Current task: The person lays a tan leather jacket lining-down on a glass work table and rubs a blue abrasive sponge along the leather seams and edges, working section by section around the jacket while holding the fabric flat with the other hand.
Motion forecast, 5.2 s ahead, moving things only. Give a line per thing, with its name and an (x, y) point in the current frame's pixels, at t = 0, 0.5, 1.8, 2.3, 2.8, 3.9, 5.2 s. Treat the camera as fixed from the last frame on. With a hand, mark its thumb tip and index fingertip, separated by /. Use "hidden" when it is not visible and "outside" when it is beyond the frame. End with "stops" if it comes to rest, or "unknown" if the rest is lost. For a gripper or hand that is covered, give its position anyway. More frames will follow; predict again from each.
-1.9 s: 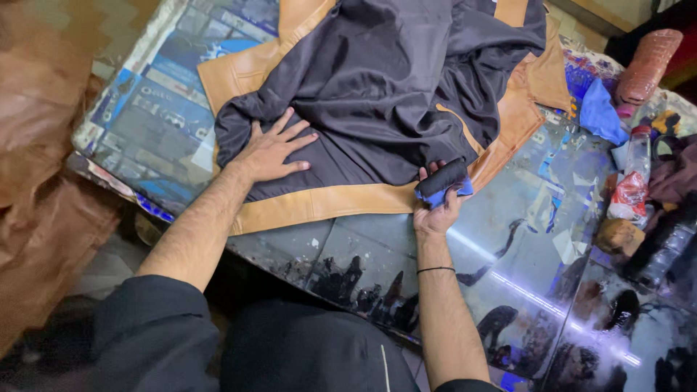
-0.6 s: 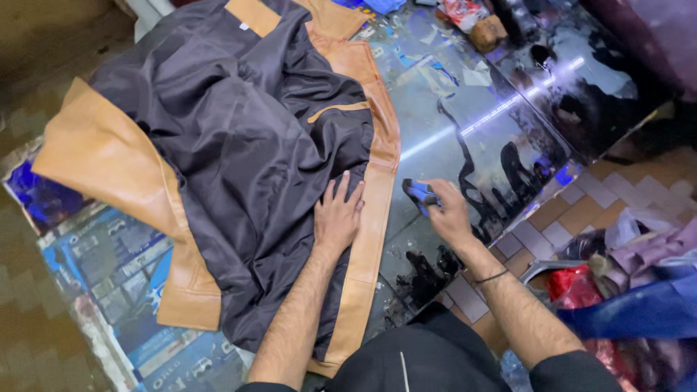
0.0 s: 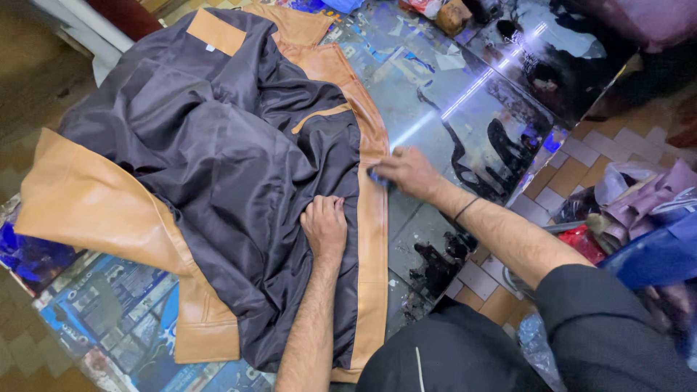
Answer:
tan leather jacket with dark lining: (227, 174) (228, 176) (251, 195) (251, 196) (250, 189) (282, 201) (277, 187)
blue and black abrasive sponge: (379, 175) (381, 170) (377, 296) (379, 282) (376, 247) (378, 280) (387, 321)
left hand: (342, 201)/(335, 202) (344, 202)/(339, 203) (342, 234)/(337, 232) (343, 238)/(338, 237) (341, 239)/(337, 236) (351, 311)/(349, 289) (341, 299)/(339, 286)
right hand: (385, 189)/(371, 185) (386, 183)/(370, 179) (391, 289)/(375, 286) (396, 279)/(382, 273) (391, 251)/(378, 250) (389, 295)/(371, 291) (396, 317)/(377, 319)

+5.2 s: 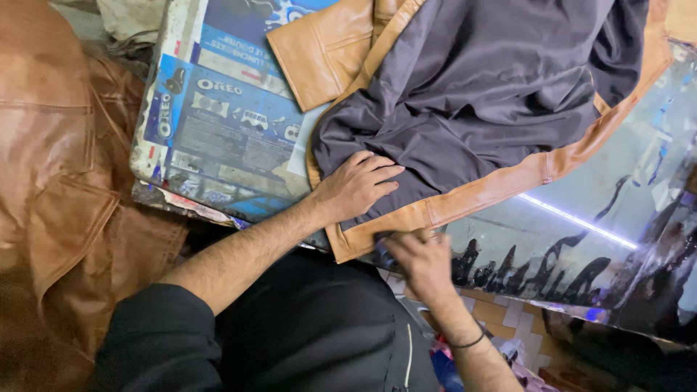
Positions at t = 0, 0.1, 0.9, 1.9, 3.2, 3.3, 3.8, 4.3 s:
tan leather jacket with dark lining: (490, 71) (491, 69) (484, 72) (471, 76) (473, 6) (484, 5) outside (474, 12)
blue and black abrasive sponge: (387, 248) (419, 233) (440, 211) (386, 231) (510, 167) (529, 161) (438, 252) (436, 265)
left hand: (386, 195)/(395, 186) (386, 194)/(396, 186) (378, 195)/(393, 186) (376, 194)/(390, 185) (353, 178)/(371, 175) (347, 176)/(363, 173) (299, 190)/(277, 159) (392, 227)/(400, 229)
right hand: (395, 255)/(383, 238) (414, 247)/(403, 228) (430, 229)/(423, 208) (403, 246)/(394, 225) (522, 175)/(521, 160) (537, 173)/(537, 157) (452, 254)/(445, 239) (447, 269)/(436, 253)

